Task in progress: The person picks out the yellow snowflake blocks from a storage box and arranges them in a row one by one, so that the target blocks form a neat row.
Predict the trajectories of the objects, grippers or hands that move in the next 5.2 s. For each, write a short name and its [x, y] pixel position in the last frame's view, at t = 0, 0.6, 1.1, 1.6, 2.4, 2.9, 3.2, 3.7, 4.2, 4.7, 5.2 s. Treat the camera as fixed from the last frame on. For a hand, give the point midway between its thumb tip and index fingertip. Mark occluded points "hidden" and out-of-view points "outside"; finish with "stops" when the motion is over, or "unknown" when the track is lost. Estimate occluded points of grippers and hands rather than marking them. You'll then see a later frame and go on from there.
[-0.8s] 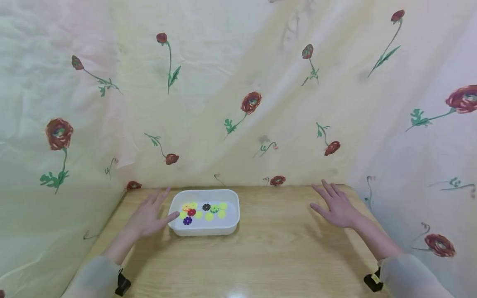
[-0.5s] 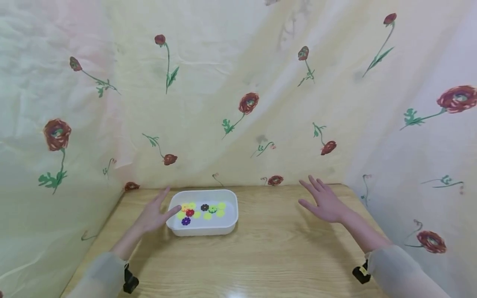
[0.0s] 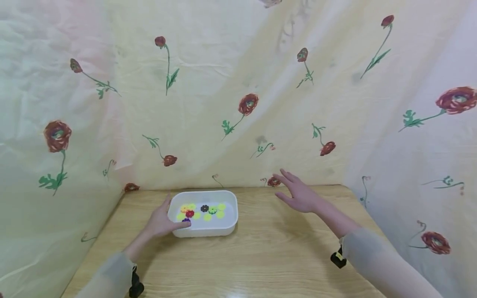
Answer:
yellow snowflake block: [221, 207] [221, 207] [221, 207] [221, 207] hidden hidden hidden [236, 188] [248, 187] [254, 194] [254, 201]
right hand: [283, 184] [254, 186] [237, 191] [227, 202] [230, 209] [231, 212] [227, 206] [242, 190] [255, 190] [260, 196] [262, 203]

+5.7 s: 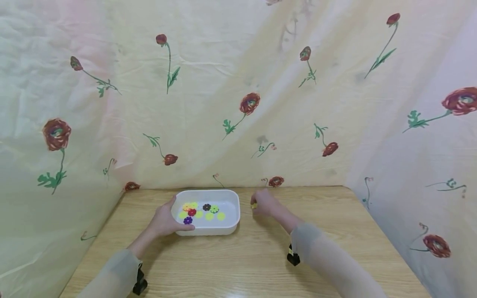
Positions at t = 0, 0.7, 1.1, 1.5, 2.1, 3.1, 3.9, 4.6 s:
yellow snowflake block: [221, 216] [221, 216] [221, 216] [221, 216] [221, 216] [219, 215] [218, 214] [227, 192]
right hand: [262, 208] [261, 213] [258, 200] [241, 191] [231, 203] [225, 217] [227, 219] [232, 195]

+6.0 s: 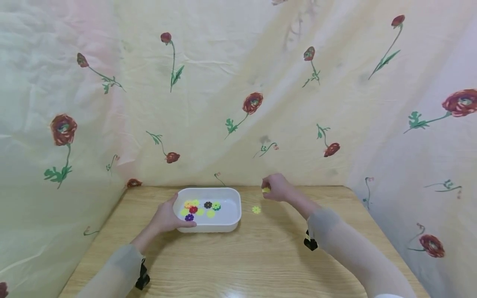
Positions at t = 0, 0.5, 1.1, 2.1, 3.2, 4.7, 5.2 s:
yellow snowflake block: [265, 190] [266, 199] [265, 207] stops
right hand: [271, 192] [272, 200] [271, 211] [271, 210] [250, 186] [221, 203] [220, 209]

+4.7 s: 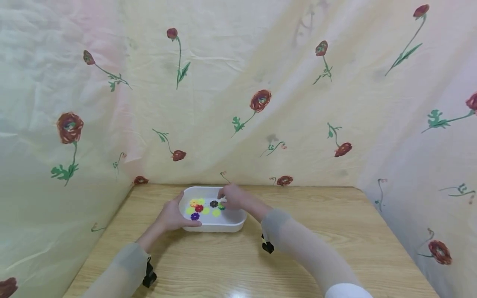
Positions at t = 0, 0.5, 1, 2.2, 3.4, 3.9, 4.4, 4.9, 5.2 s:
yellow snowflake block: [222, 204] [221, 204] [220, 206] [250, 189] [288, 199] [287, 206] [283, 211] stops
right hand: [227, 202] [226, 208] [228, 208] [255, 190] [294, 201] [293, 209] [290, 213] stops

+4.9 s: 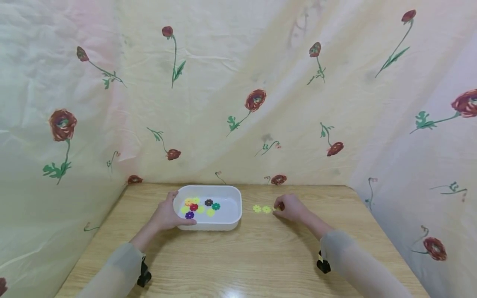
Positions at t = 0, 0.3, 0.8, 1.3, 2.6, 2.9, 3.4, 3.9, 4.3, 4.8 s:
right hand: [282, 212] [282, 212] [281, 202] [271, 191] [231, 187] [224, 193] [216, 206] [215, 213] stops

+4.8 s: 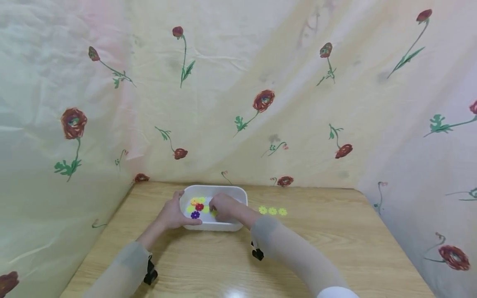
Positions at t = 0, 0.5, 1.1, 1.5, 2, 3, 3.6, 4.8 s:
yellow snowflake block: [214, 213] [216, 207] [229, 196] [244, 191] [262, 191] [284, 193] [290, 196] [294, 204]
right hand: [222, 215] [222, 209] [234, 199] [249, 194] [269, 193] [290, 194] [297, 197] [300, 206]

